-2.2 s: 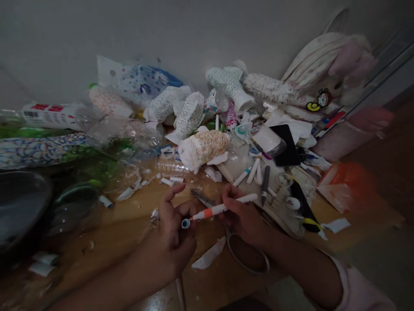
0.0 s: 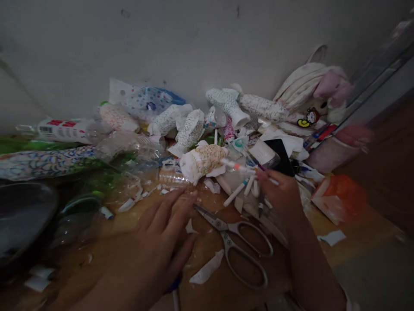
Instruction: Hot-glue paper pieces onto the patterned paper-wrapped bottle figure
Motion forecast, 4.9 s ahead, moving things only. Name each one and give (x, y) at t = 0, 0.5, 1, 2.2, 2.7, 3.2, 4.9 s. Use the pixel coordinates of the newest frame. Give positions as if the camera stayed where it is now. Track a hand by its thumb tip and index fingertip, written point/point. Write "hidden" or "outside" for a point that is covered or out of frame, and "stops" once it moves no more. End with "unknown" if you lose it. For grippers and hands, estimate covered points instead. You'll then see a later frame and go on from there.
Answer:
orange-patterned paper-wrapped bottle figure: (203, 162) (203, 162) (203, 162) (207, 160) (210, 164) (186, 143) (13, 256)
left hand: (191, 233)/(199, 205) (160, 279)/(175, 259) (137, 299)/(141, 273) (204, 182)/(192, 151) (214, 184)/(196, 157) (181, 154)/(175, 148) outside
right hand: (256, 177)/(253, 186) (245, 190)/(245, 186) unknown

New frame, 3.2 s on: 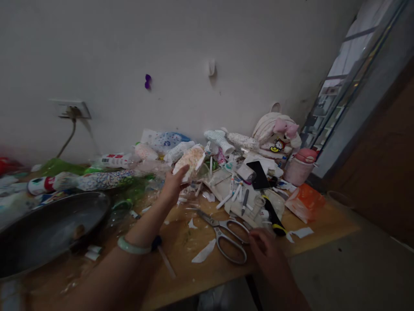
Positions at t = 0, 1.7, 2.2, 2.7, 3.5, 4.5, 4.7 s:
orange-patterned paper-wrapped bottle figure: (190, 162) (123, 202) hidden hidden (169, 190) (168, 191) (170, 194)
blue hot glue gun: (157, 242) (157, 242) (192, 207) (214, 185) (210, 184) (231, 176) (239, 178)
left hand: (188, 167)/(184, 165) (107, 221)/(109, 200) unknown

